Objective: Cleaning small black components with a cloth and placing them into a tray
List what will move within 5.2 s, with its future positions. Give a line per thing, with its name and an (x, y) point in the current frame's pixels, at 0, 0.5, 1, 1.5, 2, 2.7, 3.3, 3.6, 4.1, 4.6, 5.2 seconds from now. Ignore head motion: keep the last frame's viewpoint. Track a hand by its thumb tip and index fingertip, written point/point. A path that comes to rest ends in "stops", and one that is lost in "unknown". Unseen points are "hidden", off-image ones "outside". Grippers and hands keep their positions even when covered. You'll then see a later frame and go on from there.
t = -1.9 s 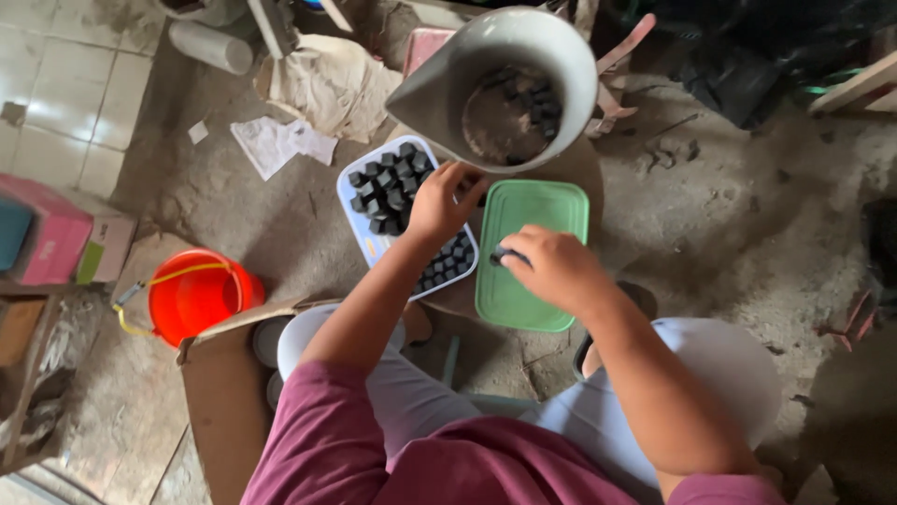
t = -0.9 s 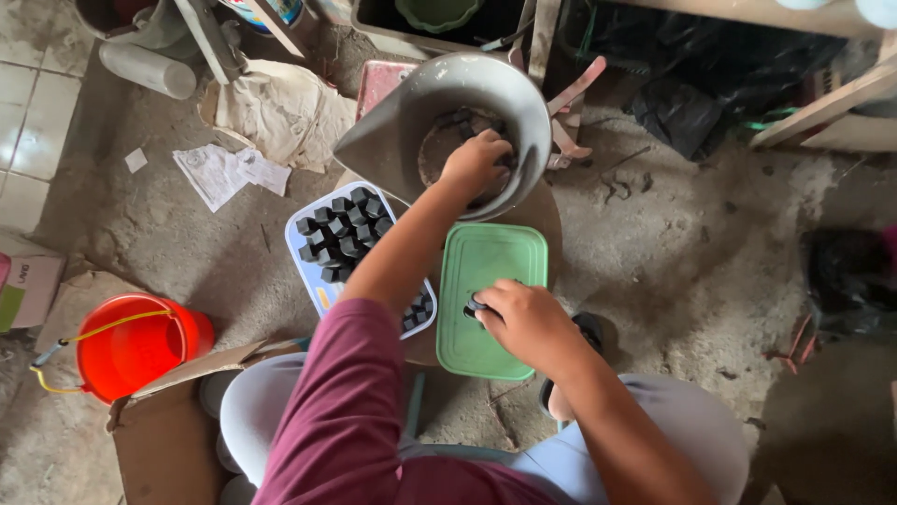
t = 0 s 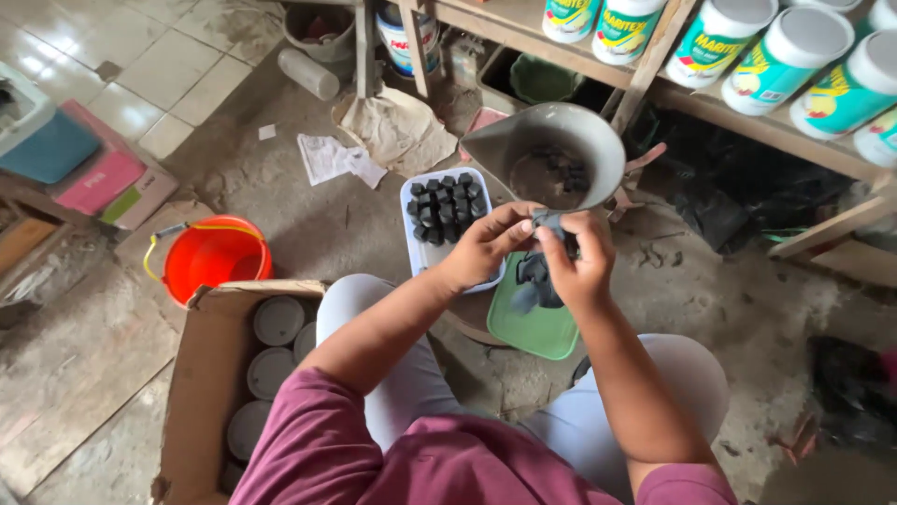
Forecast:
dark blue-grey cloth: (537, 275) (568, 254) (562, 252) (553, 272) (570, 278) (559, 272) (555, 282) (549, 267) (549, 271) (557, 276) (546, 272)
small black component: (541, 219) (553, 229) (535, 215) (550, 225) (554, 219) (551, 226) (543, 235) (539, 239) (541, 248) (544, 245) (536, 232)
left hand: (529, 223)/(543, 207) (542, 222)/(558, 212) (519, 208)/(538, 201) (542, 217)/(543, 209) (553, 231)/(555, 206) (560, 251)/(548, 218) (550, 263)/(535, 235) (546, 253)/(529, 222) (539, 255)/(528, 226) (538, 255)/(542, 221) (538, 248)/(531, 207)
right hand: (539, 227)/(555, 224) (561, 224)/(572, 226) (578, 208)/(583, 213) (559, 223)/(563, 215) (596, 222)/(614, 214) (553, 227)/(559, 221) (543, 234)/(547, 229) (547, 230)/(544, 221) (542, 233)/(540, 222) (549, 232)/(541, 224) (538, 225)/(536, 224)

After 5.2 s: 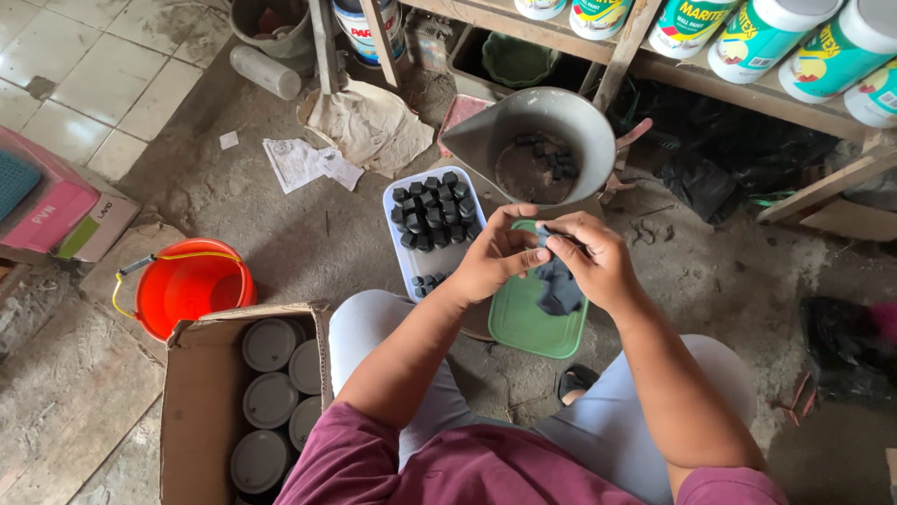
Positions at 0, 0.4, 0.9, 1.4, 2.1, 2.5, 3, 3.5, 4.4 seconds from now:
dark blue-grey cloth: (559, 285) (566, 286) (572, 273) (565, 284) (580, 291) (541, 273) (546, 278) (554, 283) (545, 284)
small black component: (542, 237) (544, 236) (553, 251) (541, 258) (546, 235) (533, 220) stops
left hand: (546, 256)/(534, 209) (550, 254)/(539, 213) (560, 267)/(549, 209) (554, 271)/(547, 214) (549, 250)/(545, 223) (531, 230)/(526, 210) stops
right hand: (546, 234)/(543, 232) (548, 233)/(546, 245) (554, 225)/(555, 221) (549, 238)/(548, 242) (567, 224)/(564, 227) (540, 233)/(542, 228) stops

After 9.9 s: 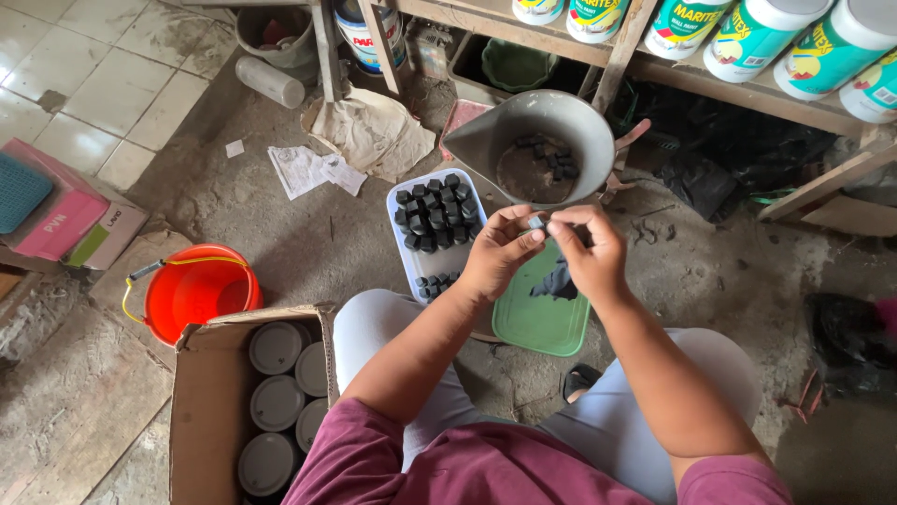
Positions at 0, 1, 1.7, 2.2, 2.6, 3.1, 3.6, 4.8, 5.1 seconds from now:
dark blue-grey cloth: (556, 279) (555, 275) (558, 276) (552, 265) (564, 282) (558, 285) (547, 281) (533, 266) (550, 277)
right hand: (553, 218)/(553, 216) (548, 223)/(551, 222) (547, 223)/(552, 221) (558, 218)/(562, 214) (573, 218)/(577, 215) (553, 220)/(560, 219) (547, 226)/(545, 222) (547, 230)/(546, 226) (554, 232)/(560, 225)

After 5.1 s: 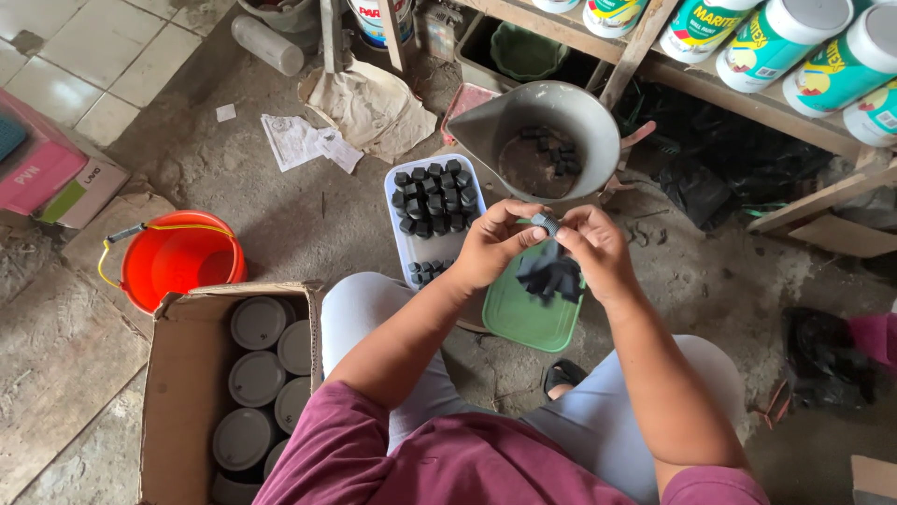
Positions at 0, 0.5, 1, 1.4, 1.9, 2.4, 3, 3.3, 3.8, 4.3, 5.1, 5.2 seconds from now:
dark blue-grey cloth: (551, 274) (543, 252) (542, 267) (542, 253) (544, 292) (550, 255) (551, 264) (562, 260) (549, 261) (539, 264) (572, 242) (579, 234)
small black component: (545, 224) (540, 219) (544, 220) (536, 217) (547, 225) (536, 220) (533, 212) (520, 196) (527, 224) (538, 221) (468, 201) (459, 205)
left hand: (544, 232)/(539, 207) (540, 226)/(534, 203) (544, 227)/(537, 204) (537, 221)/(529, 206) (548, 231)/(554, 214) (546, 231)/(523, 196) (543, 224)/(529, 197) (526, 208)/(515, 185) (545, 237)/(534, 201) (547, 243)/(526, 212) (470, 214)/(472, 191) (455, 219)/(457, 195)
right hand: (559, 229)/(565, 222) (563, 221)/(564, 219) (559, 224)/(561, 220) (557, 222)/(552, 219) (565, 236)/(577, 226) (562, 223)/(590, 214) (562, 221)/(576, 207) (579, 216)/(581, 203) (566, 226)/(539, 221) (560, 229)/(530, 231) (605, 213)/(583, 206) (610, 213)/(588, 205)

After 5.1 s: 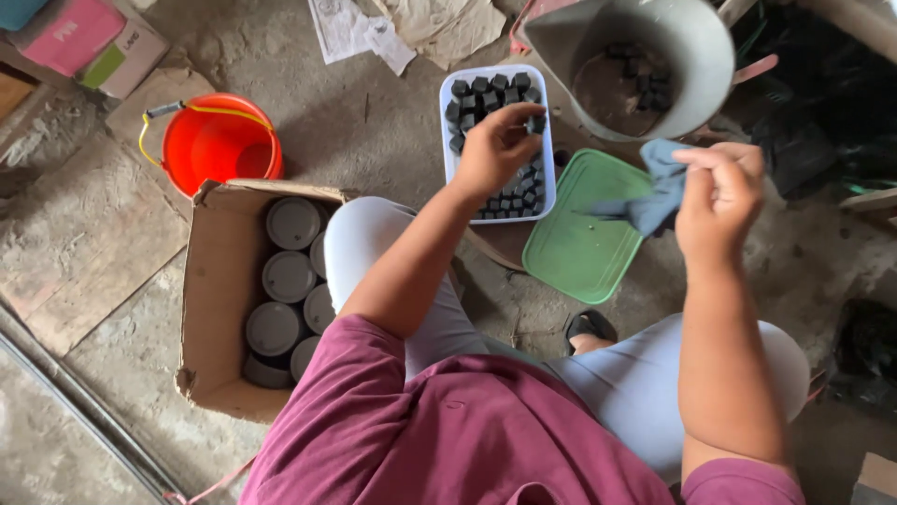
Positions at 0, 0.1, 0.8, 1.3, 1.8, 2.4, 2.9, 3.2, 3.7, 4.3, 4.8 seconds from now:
dark blue-grey cloth: (653, 192) (665, 184) (651, 189) (652, 186) (645, 194) (628, 203) (633, 206) (613, 206) (622, 199) (636, 193) (631, 200)
small black component: (535, 125) (523, 129) (491, 175) hidden hidden hidden hidden hidden hidden hidden hidden
left hand: (535, 141)/(543, 113) (516, 145)/(523, 116) (493, 184)/(492, 166) (502, 182)/(513, 166) (536, 180)/(541, 153) (642, 153)/(627, 129) (649, 166)/(641, 126) (635, 158)/(632, 132) (641, 164)/(637, 134) (641, 173)/(642, 148) (640, 176)/(635, 165)
right hand: (704, 163)/(679, 152) (711, 164)/(686, 151) (696, 164)/(667, 156) (694, 164)/(666, 157) (667, 168)/(663, 153) (642, 183)/(650, 166) (653, 182)/(685, 180) (629, 194)/(658, 158) (680, 173)/(701, 160) (645, 181)/(669, 157) (652, 177)/(665, 172)

